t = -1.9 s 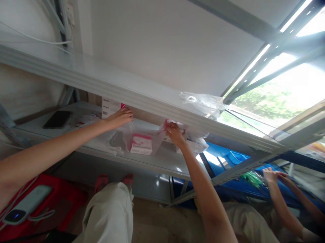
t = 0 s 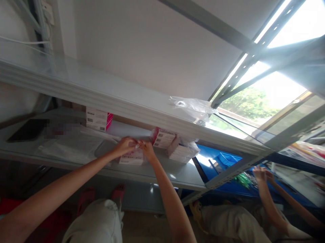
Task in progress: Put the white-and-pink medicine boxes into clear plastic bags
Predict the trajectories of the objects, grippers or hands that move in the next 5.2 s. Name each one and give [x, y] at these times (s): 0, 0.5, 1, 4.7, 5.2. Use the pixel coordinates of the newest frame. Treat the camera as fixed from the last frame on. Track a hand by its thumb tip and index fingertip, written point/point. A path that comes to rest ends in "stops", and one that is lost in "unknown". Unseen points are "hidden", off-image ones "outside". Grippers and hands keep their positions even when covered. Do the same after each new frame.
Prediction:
left hand: [138, 146]/[137, 146] [132, 141]/[133, 145] [128, 141]/[131, 143] unknown
right hand: [137, 141]/[137, 147] [139, 142]/[137, 141] [139, 142]/[140, 145] unknown

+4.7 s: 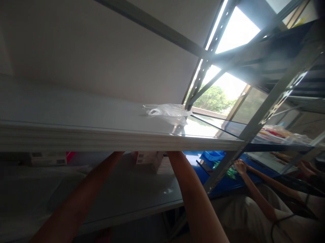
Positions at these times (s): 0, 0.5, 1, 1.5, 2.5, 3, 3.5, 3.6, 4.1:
clear plastic bag: hidden hidden hidden hidden [25, 203] [95, 206] [90, 202] [89, 203] [86, 213]

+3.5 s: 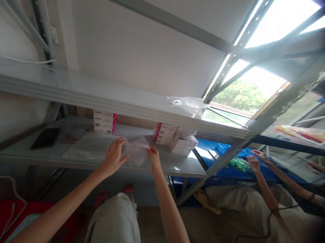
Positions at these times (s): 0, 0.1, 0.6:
left hand: [127, 153]/[126, 142] [132, 152]/[132, 141] [129, 144]/[128, 149]
right hand: [148, 149]/[146, 149] [146, 150]/[144, 149] [150, 157]/[147, 153]

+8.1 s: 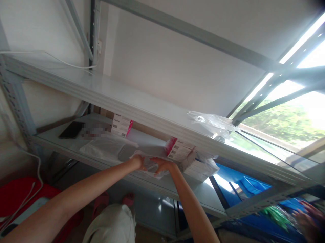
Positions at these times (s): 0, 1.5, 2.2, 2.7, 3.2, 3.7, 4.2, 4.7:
clear plastic bag: [150, 165] [153, 154] stops
white-and-pink medicine boxes: hidden [123, 123] [123, 126] [147, 139] [160, 174] [156, 164] [151, 164] [151, 156]
left hand: [147, 171]/[147, 161] [121, 113]/[121, 113] [124, 118]/[126, 117] [140, 142]/[139, 133] [152, 177]/[152, 168] [150, 162]/[151, 156] [144, 163]/[146, 156] [145, 156]/[147, 150]
right hand: [156, 174]/[149, 160] [133, 132]/[136, 123] unknown

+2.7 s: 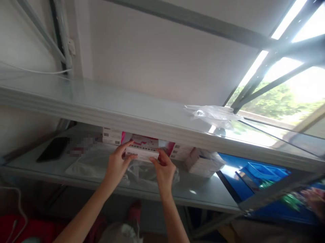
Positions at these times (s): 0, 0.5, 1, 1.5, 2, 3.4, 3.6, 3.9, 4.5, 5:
clear plastic bag: [146, 174] [146, 174] [146, 174] [146, 174] [146, 174] [148, 165] [148, 164] [152, 163] [154, 174] [150, 166]
white-and-pink medicine boxes: [143, 148] [164, 187] [158, 175] [152, 175] [151, 163] [153, 160] [155, 158] [159, 154] [154, 161] [152, 161]
left hand: [134, 153]/[133, 143] [156, 193]/[154, 181] [150, 174]/[150, 166] [144, 175]/[145, 167] [144, 165]/[145, 158] [135, 165]/[142, 162] [138, 163]/[146, 158] [142, 162]/[148, 162] [142, 160]/[144, 160] [139, 150]/[141, 150]
right hand: [151, 156]/[155, 150] [175, 192]/[177, 181] [166, 177]/[169, 170] [160, 179]/[163, 172] [159, 169]/[162, 163] [155, 166]/[153, 153] unknown

